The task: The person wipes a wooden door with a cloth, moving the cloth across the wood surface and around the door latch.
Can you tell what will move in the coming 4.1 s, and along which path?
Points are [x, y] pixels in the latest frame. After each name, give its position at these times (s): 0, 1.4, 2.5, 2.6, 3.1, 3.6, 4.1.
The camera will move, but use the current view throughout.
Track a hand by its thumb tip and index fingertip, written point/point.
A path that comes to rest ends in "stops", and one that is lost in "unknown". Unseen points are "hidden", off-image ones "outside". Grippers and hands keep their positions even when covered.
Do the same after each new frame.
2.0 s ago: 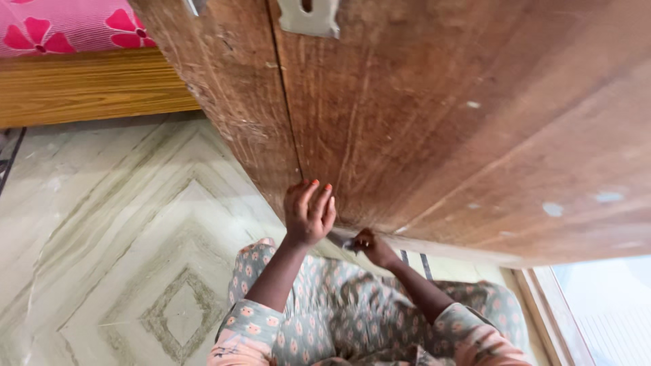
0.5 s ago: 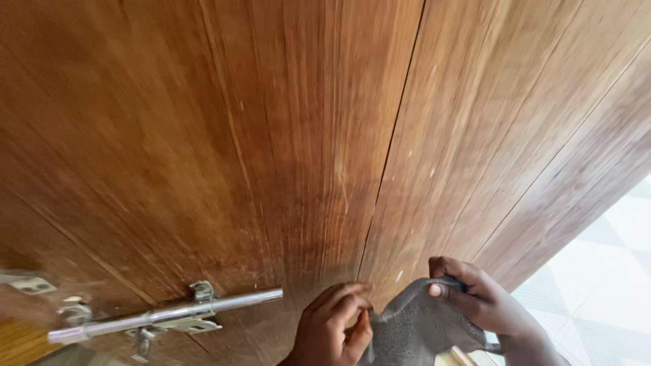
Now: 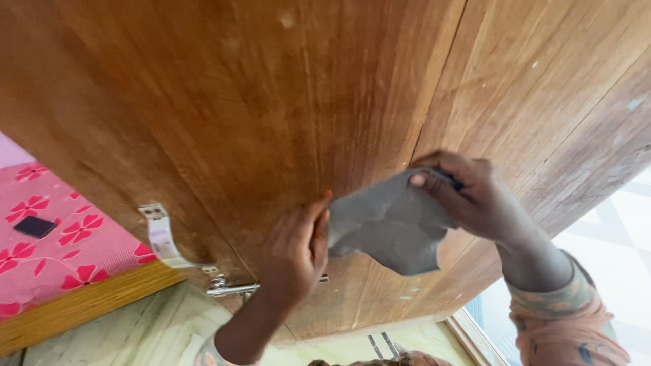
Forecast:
grey cloth: [390, 221] [291, 108] outside [220, 5] [364, 85] [339, 160] [419, 61]
left hand: [325, 217]/[325, 199] [225, 114]/[188, 77] [196, 155]/[120, 82] [194, 157]/[118, 83] [219, 167]/[159, 86] [251, 151]/[209, 90] [330, 144]/[300, 102]
right hand: [419, 180]/[418, 175] [252, 122]/[245, 72] outside [135, 16]/outside [294, 104]/[333, 33] [290, 179]/[297, 132] [373, 68]/[433, 2]

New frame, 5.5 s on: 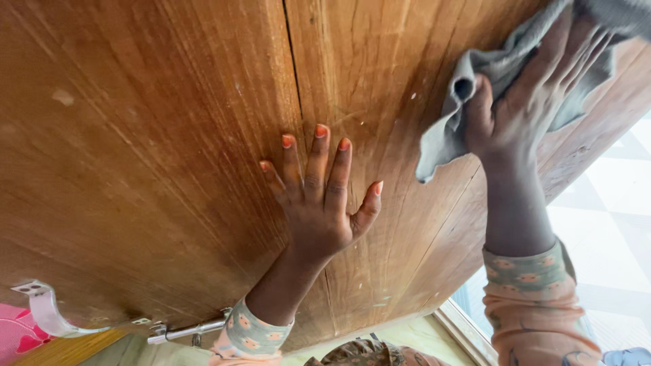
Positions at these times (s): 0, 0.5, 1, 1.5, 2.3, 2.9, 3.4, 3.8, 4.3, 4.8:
grey cloth: [524, 76] [375, 179] [496, 80] [481, 174] [521, 164] [518, 164] [646, 42] [584, 161] [639, 50] [525, 202]
left hand: [374, 183]/[340, 140] [340, 244]/[279, 166] [333, 231]/[299, 159] [335, 237]/[313, 171] [369, 201]/[343, 165] [512, 189]/[479, 142] [543, 182]/[518, 139] [547, 178]/[529, 138] [539, 182]/[527, 144] [536, 179]/[519, 144]
right hand: [476, 88]/[560, 27] [320, 212]/[319, 165] [427, 86]/[520, 8] [427, 184]/[498, 137] [463, 182]/[534, 131] [447, 196]/[489, 145] [570, 69]/outside [520, 185]/[562, 139] outside [524, 205]/[554, 183]

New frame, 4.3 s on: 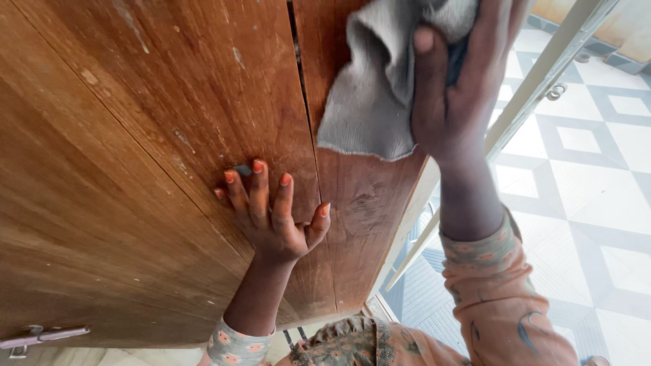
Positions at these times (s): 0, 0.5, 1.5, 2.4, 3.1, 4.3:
grey cloth: [392, 76] [380, 213] [362, 197] [339, 182] [272, 197] [309, 217]
left hand: [323, 207]/[285, 174] [321, 203]/[286, 171] [268, 245]/[264, 214] [218, 265]/[214, 235] [238, 238]/[227, 224] [167, 252]/[147, 237]
right hand: [424, 45]/outside [386, 215]/[403, 195] [319, 214]/[357, 180] [302, 192]/[360, 157] [223, 232]/[216, 203] [250, 240]/[286, 200]

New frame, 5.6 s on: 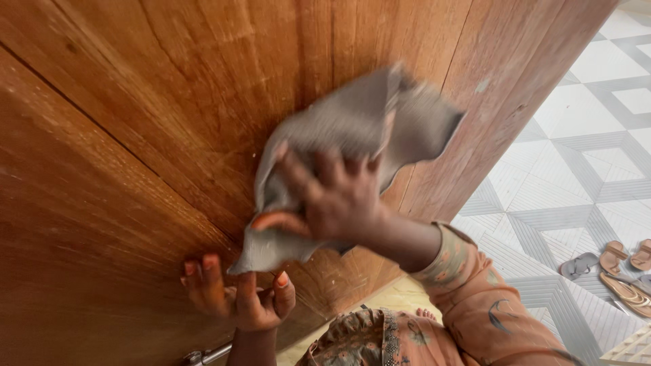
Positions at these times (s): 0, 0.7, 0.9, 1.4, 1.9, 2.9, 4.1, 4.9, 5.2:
grey cloth: [346, 153] [394, 109] [296, 198] [358, 180] [265, 202] [286, 190] [101, 298] outside [185, 311]
left hand: [279, 281]/[248, 257] [277, 277]/[246, 260] [268, 290]/[226, 274] [350, 267]/[328, 241] [333, 197]/[292, 175] [354, 178]/[318, 151] [194, 252]/[120, 234] [93, 309]/outside [260, 288]/[212, 267]
right hand: [276, 231]/[298, 161] [317, 157]/[381, 59] [239, 261]/[242, 201] [309, 208]/[320, 176] [326, 220]/[327, 190] [361, 212]/[367, 175] [330, 253]/[336, 199] [279, 279]/[289, 220] [289, 337]/[315, 273]

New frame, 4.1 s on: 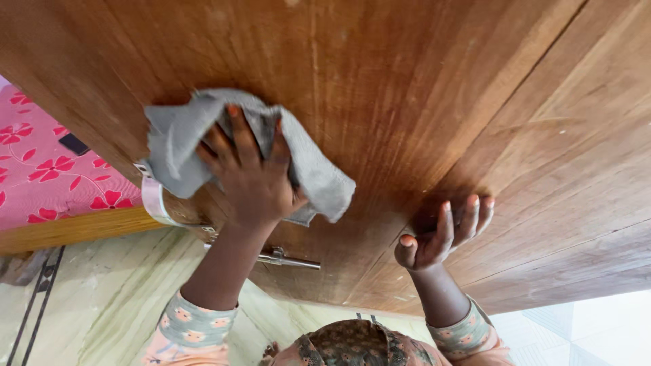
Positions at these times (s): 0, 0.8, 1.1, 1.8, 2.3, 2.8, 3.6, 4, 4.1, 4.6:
grey cloth: [244, 153] [147, 136] [272, 204] [397, 235] [644, 239] [580, 270] [648, 292] outside outside [641, 264]
left hand: [310, 167]/[283, 120] [241, 154]/[162, 105] [327, 231]/[309, 188] [417, 272]/[433, 245] [472, 291]/[488, 268] [528, 285]/[553, 270] [554, 295]/[579, 274] [551, 302]/[575, 276] [550, 303]/[573, 276] [518, 313]/[520, 296]
right hand: [412, 241]/[452, 202] [360, 229]/[401, 191] [340, 273]/[397, 243] [397, 298]/[437, 238] [576, 221]/[597, 225] [525, 271]/[573, 247] [575, 286]/[636, 268] outside outside [535, 257]/[620, 239]

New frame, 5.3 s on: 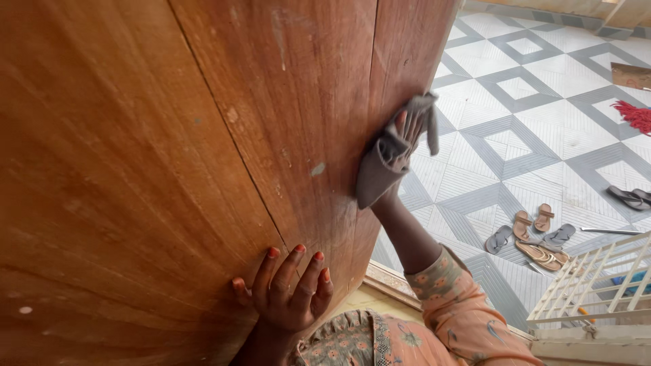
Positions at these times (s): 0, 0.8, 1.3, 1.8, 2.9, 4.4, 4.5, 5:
grey cloth: [395, 153] [407, 50] [397, 145] [392, 154] [389, 108] [370, 202] [358, 211] [417, 66]
left hand: [325, 272]/[319, 255] [342, 245]/[333, 227] [346, 230]/[335, 215] [348, 227]/[339, 212] [352, 235]/[336, 218] [358, 240]/[336, 215] [362, 247]/[337, 219] [369, 265]/[342, 226]
right hand: [387, 144]/[399, 115] [368, 66]/[405, 6] [389, 128]/[409, 108] [364, 161]/[395, 130] [348, 150]/[373, 86] [348, 227]/[359, 191] [336, 238]/[340, 208] [380, 99]/[396, 36]

